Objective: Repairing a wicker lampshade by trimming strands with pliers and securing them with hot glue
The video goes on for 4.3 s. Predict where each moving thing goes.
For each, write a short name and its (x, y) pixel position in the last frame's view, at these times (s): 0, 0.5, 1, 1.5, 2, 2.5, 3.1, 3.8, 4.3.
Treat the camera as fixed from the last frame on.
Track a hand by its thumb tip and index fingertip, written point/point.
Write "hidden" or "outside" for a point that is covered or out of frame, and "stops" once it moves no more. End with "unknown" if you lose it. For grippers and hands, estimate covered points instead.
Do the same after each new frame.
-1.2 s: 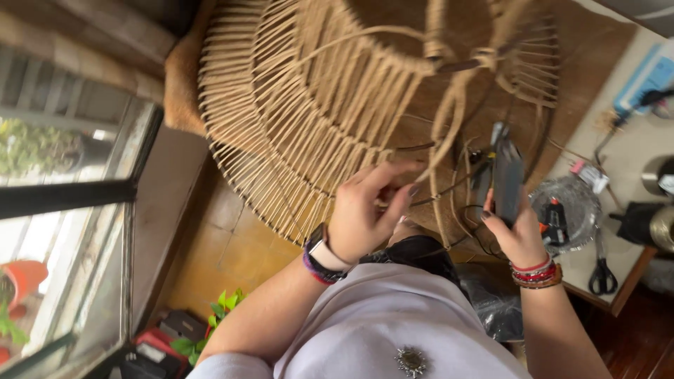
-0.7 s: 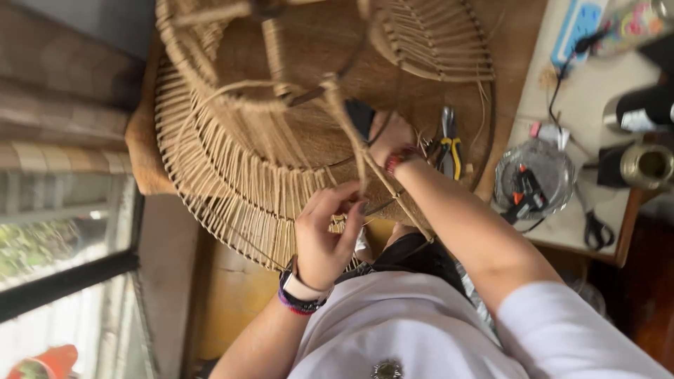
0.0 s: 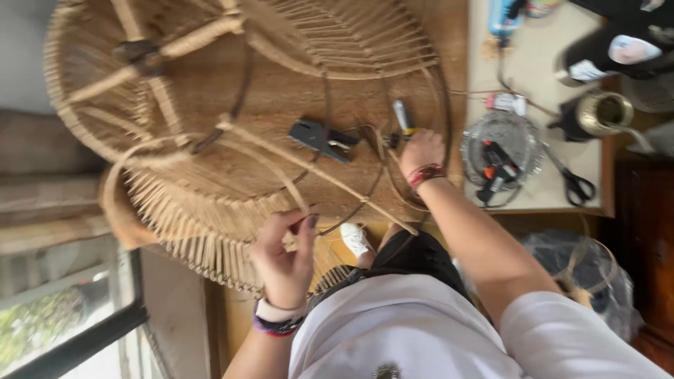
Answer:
yellow-handled pliers: (405, 137) (400, 176) (337, 200) (340, 202) (382, 198) (394, 144) (390, 147) stops
black and orange hot glue gun: (496, 168) (496, 168) (496, 168) (496, 168) (496, 168) (496, 168) (501, 161) (571, 135) (619, 155)
small tan paper strip: (432, 155) (432, 155) (432, 155) (432, 155) (432, 155) (432, 155) (452, 152) (489, 147) (530, 180)
loose wicker strand: (280, 175) (302, 180) (308, 182) (309, 184) (291, 172) (241, 165) stops
left hand: (310, 219)/(314, 213) (287, 224)/(290, 224) (290, 225)/(291, 225) (292, 224)/(292, 228) (303, 230)/(285, 211) (424, 187)/(433, 182) (437, 154)/(435, 149) (486, 144)/(495, 157) (528, 185)/(537, 186)
right hand: (419, 140)/(422, 136) (416, 180)/(401, 162) (358, 202)/(330, 183) (361, 203)/(336, 186) (388, 213)/(380, 186) (394, 162)/(400, 157) (479, 184)/(504, 180) (569, 162)/(555, 143) (620, 145)/(605, 178)

